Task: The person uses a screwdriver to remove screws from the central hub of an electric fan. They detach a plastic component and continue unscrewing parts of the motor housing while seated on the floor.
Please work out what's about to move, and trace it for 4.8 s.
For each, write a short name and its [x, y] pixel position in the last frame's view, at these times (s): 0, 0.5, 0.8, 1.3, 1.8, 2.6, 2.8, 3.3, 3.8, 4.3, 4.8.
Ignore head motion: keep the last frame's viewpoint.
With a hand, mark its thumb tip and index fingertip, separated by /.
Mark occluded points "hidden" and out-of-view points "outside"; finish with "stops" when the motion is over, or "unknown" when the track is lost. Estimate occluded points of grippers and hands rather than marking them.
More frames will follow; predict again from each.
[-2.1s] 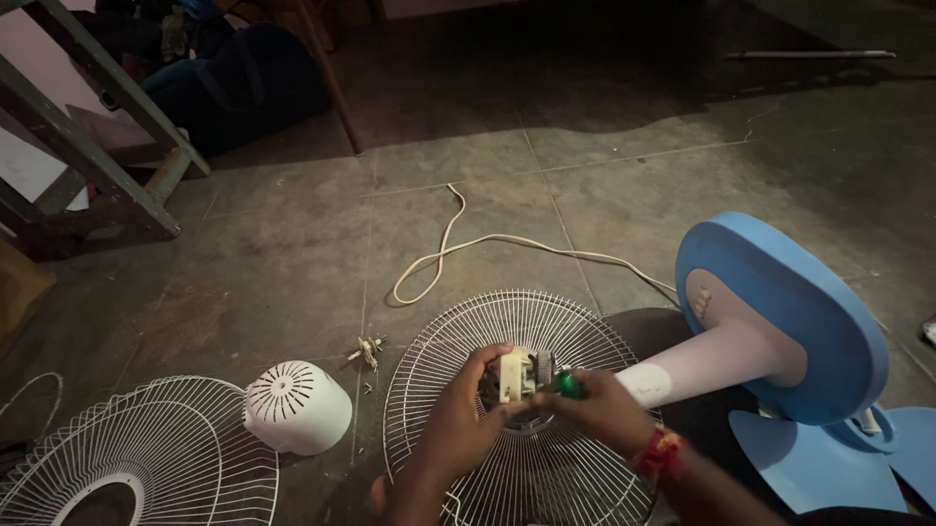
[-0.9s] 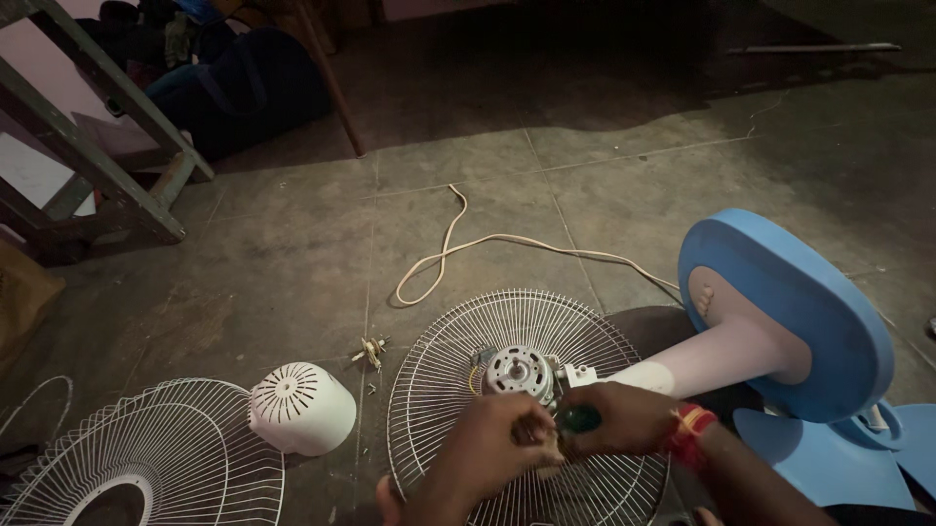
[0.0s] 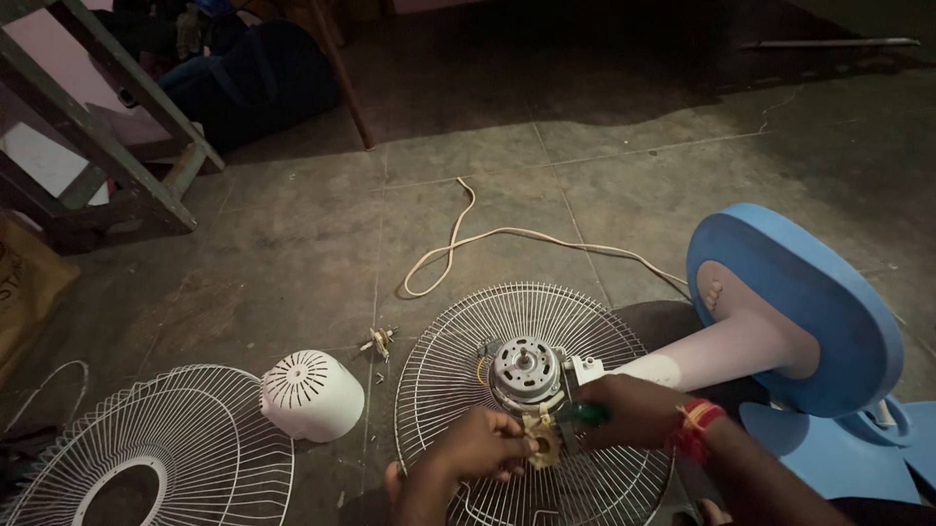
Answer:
green-handled screwdriver: [584, 413] [592, 410] [592, 384] [596, 368] [600, 355] [601, 353] [602, 353] [603, 351] [590, 352] [585, 360] [582, 359]
cream plastic gearbox housing: [541, 437] [544, 432] [547, 405] [534, 364] [531, 366] [535, 433] [542, 446] [548, 463] stops
left hand: [529, 449]/[526, 450] [524, 423]/[531, 437] [507, 383]/[527, 413] [538, 395]/[529, 386] [529, 374]/[529, 387] [535, 470]/[532, 447] [531, 469]/[515, 475] [495, 388]/[489, 393] [494, 399]/[488, 406] [494, 404]/[492, 412] [494, 404]/[492, 413]
right hand: [587, 451]/[583, 427] [592, 464]/[562, 408] [570, 412]/[561, 395] [569, 342]/[555, 361] [578, 366]/[581, 387] [589, 444]/[594, 445] [593, 436]/[605, 440] [611, 320]/[589, 330] [589, 335]/[587, 334] [578, 345]/[584, 344] [575, 347]/[579, 346]

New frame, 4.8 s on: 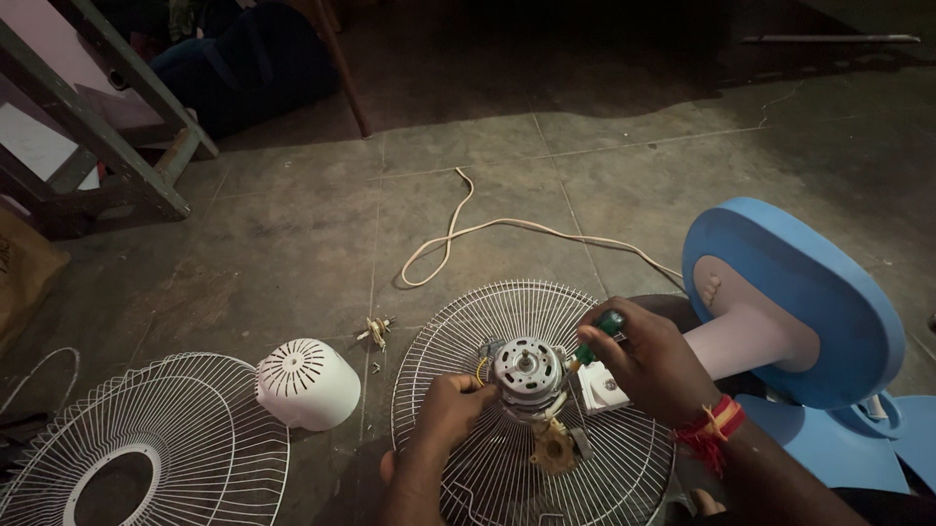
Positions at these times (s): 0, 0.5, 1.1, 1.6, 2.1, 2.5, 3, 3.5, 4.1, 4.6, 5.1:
green-handled screwdriver: [588, 348] [590, 347] [575, 341] [560, 344] [557, 351] [555, 356] [553, 363] hidden hidden hidden hidden
left hand: [495, 391]/[493, 400] [496, 392]/[491, 402] [526, 381]/[502, 312] [560, 373]/[559, 365] [552, 367]/[554, 366] [563, 372]/[555, 367] [558, 370]/[561, 362] [557, 390]/[552, 381] [554, 382]/[559, 370] [549, 385]/[549, 382] [520, 328]/[528, 309]
right hand: [581, 335]/[585, 334] [583, 334]/[584, 335] [553, 361]/[538, 319] [542, 359]/[533, 315] [528, 286]/[553, 343] [537, 307]/[575, 338] [517, 306]/[548, 339] [529, 302]/[541, 358] [522, 322]/[557, 347] [545, 307]/[556, 353] [511, 348]/[519, 390]

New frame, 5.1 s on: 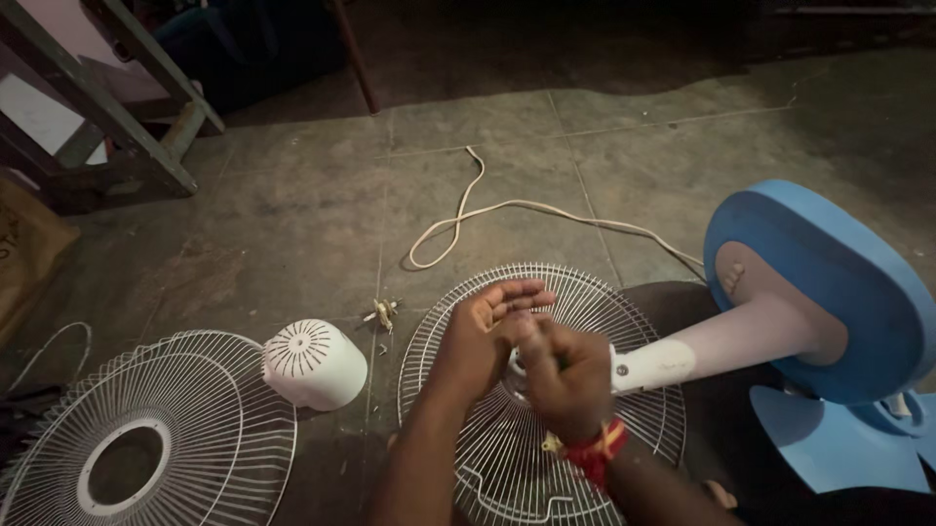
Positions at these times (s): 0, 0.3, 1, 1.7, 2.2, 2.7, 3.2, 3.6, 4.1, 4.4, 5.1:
green-handled screwdriver: hidden hidden hidden [555, 318] [560, 315] [566, 312] [558, 331] [562, 330] stops
left hand: [534, 309]/[542, 290] [518, 282]/[558, 273] [573, 330]/[580, 298] [577, 325]/[537, 325] [590, 320]/[597, 286] [586, 323]/[591, 283] [584, 339]/[551, 312] [586, 336]/[577, 302] [550, 334]/[580, 299] [560, 343]/[577, 304] [592, 346]/[580, 308]
right hand: [525, 329]/[532, 372] [539, 305]/[550, 339] [602, 251]/[534, 309] [567, 369]/[551, 313] [570, 355]/[558, 325] [573, 350]/[568, 292] [571, 365]/[562, 327] [563, 362]/[567, 315] [573, 354]/[569, 306] [570, 360]/[566, 322] [571, 365]/[562, 269]

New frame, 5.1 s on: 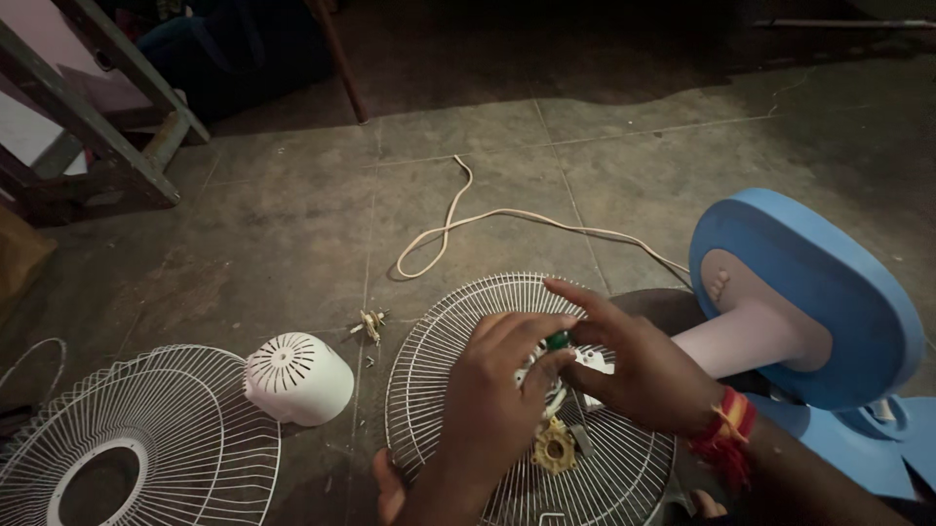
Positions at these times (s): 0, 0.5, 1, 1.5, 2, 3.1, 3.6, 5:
green-handled screwdriver: [557, 343] [559, 341] [559, 337] [560, 345] [563, 337] [559, 343] [535, 348] [460, 336]
left hand: [581, 360]/[569, 321] [575, 353]/[570, 308] [575, 355]/[567, 312] [576, 360]/[561, 320] [562, 353]/[558, 320] [576, 358]/[556, 308] [572, 353]/[530, 338] [448, 294]/[422, 296]
right hand: [562, 378]/[551, 281] [567, 367]/[566, 293] [568, 367]/[561, 299] [560, 371]/[555, 303] [565, 373]/[557, 316] [569, 373]/[563, 304] [555, 382]/[545, 343] [557, 390]/[566, 382]

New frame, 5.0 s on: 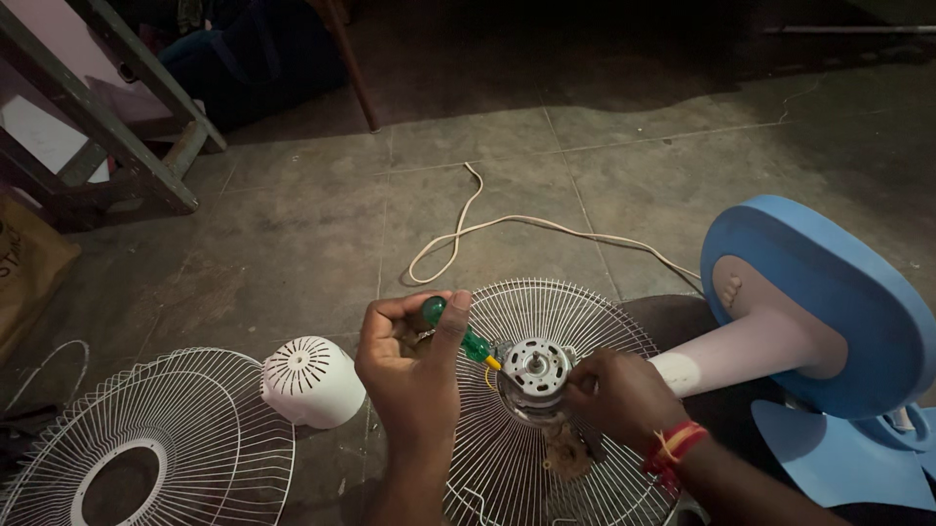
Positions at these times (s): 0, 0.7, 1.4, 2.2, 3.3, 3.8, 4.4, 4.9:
green-handled screwdriver: [471, 343] [463, 344] [473, 345] [571, 353] [587, 349] [570, 360] [554, 381] [551, 374]
left hand: [460, 302]/[434, 303] [453, 303]/[428, 303] [461, 308]/[438, 304] [601, 369]/[579, 334] [590, 363]/[586, 321] [597, 369]/[560, 335] [603, 373]/[551, 359] [599, 379]/[545, 361]
right hand: [566, 398]/[574, 390] [570, 391]/[571, 396] [590, 334]/[591, 344] [580, 383]/[567, 341] [582, 387]/[564, 358] [575, 389]/[558, 313] [567, 405]/[564, 354] [560, 412]/[558, 335]

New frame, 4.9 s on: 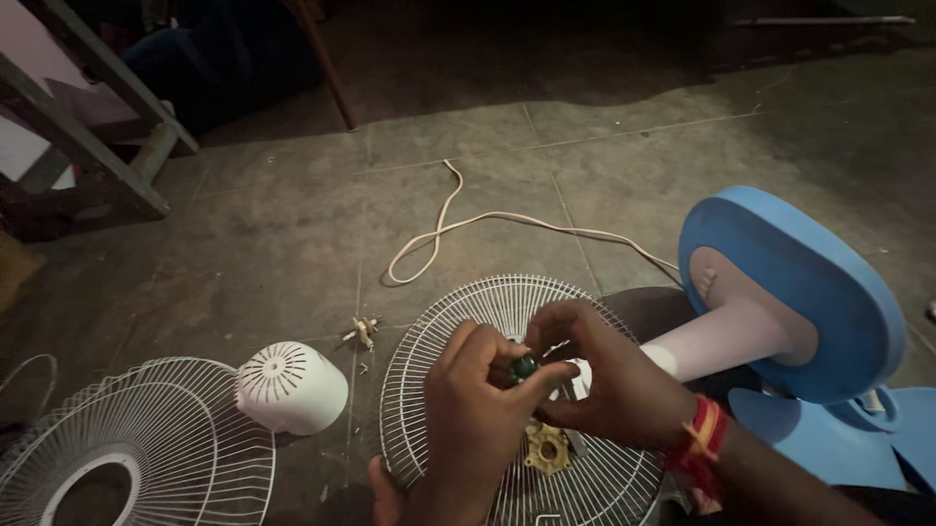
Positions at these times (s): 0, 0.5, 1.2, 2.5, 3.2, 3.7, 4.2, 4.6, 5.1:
green-handled screwdriver: [525, 368] [533, 358] [545, 344] [541, 368] [536, 356] [547, 337] [533, 334] [528, 346] [535, 341]
left hand: [571, 371]/[519, 355] [553, 353]/[551, 317] [556, 358]/[546, 322] [572, 378]/[538, 334] [560, 367]/[528, 344] [541, 351]/[539, 306] [541, 347]/[525, 307] [550, 356]/[518, 323] [547, 356]/[522, 322]
right hand: [535, 406]/[532, 329] [549, 368]/[547, 314] [547, 379]/[546, 332] [536, 398]/[521, 341] [540, 383]/[536, 341] [554, 372]/[536, 319] [542, 366]/[539, 299] [539, 373]/[534, 321] [532, 375]/[528, 321]

